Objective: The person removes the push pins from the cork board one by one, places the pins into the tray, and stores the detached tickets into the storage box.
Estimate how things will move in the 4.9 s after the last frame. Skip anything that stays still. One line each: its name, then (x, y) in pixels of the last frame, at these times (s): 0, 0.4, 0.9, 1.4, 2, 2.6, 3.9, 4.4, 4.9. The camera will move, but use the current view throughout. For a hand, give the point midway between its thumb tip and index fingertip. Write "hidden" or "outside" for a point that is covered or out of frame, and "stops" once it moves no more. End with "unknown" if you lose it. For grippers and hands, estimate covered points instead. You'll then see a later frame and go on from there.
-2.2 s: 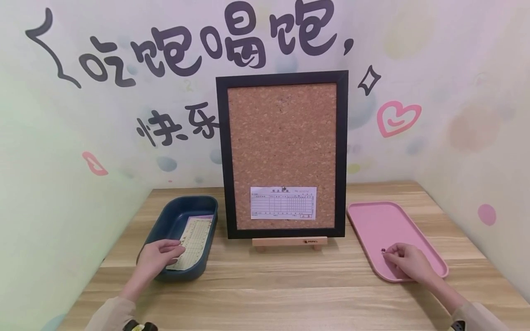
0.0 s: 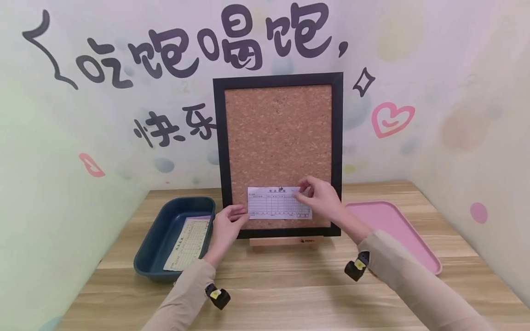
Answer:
white paper ticket: (280, 203) (280, 203) (281, 203) (281, 203) (281, 204) (281, 203) (273, 200) (246, 198) (208, 203)
small dark push pin: (282, 188) (282, 188) (281, 188) (281, 188) (282, 189) (281, 189) (291, 195) (314, 199) (340, 206)
left hand: (246, 210) (248, 211) (250, 211) (250, 211) (252, 212) (253, 215) (244, 214) (218, 216) (181, 223)
right hand: (295, 192) (285, 191) (281, 191) (281, 189) (281, 190) (280, 191) (292, 199) (314, 202) (340, 208)

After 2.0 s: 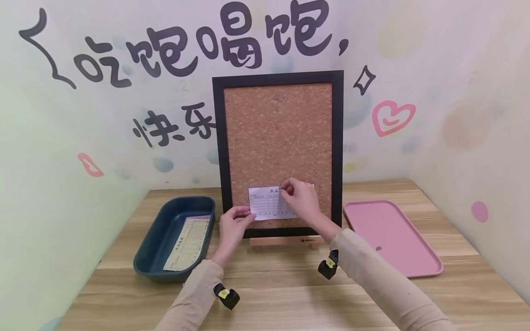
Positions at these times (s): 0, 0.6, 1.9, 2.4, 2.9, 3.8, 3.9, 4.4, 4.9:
white paper ticket: (281, 203) (281, 203) (273, 199) (246, 198) (208, 203) (179, 218) (178, 219) (176, 223) (169, 230)
small dark push pin: (282, 188) (281, 188) (291, 195) (314, 199) (341, 205) (373, 226) (375, 229) (384, 239) (386, 246)
left hand: (252, 212) (253, 215) (244, 214) (218, 215) (180, 223) (154, 239) (153, 240) (151, 244) (146, 247)
right hand: (281, 189) (280, 190) (292, 198) (314, 201) (341, 208) (374, 228) (376, 231) (383, 241) (386, 248)

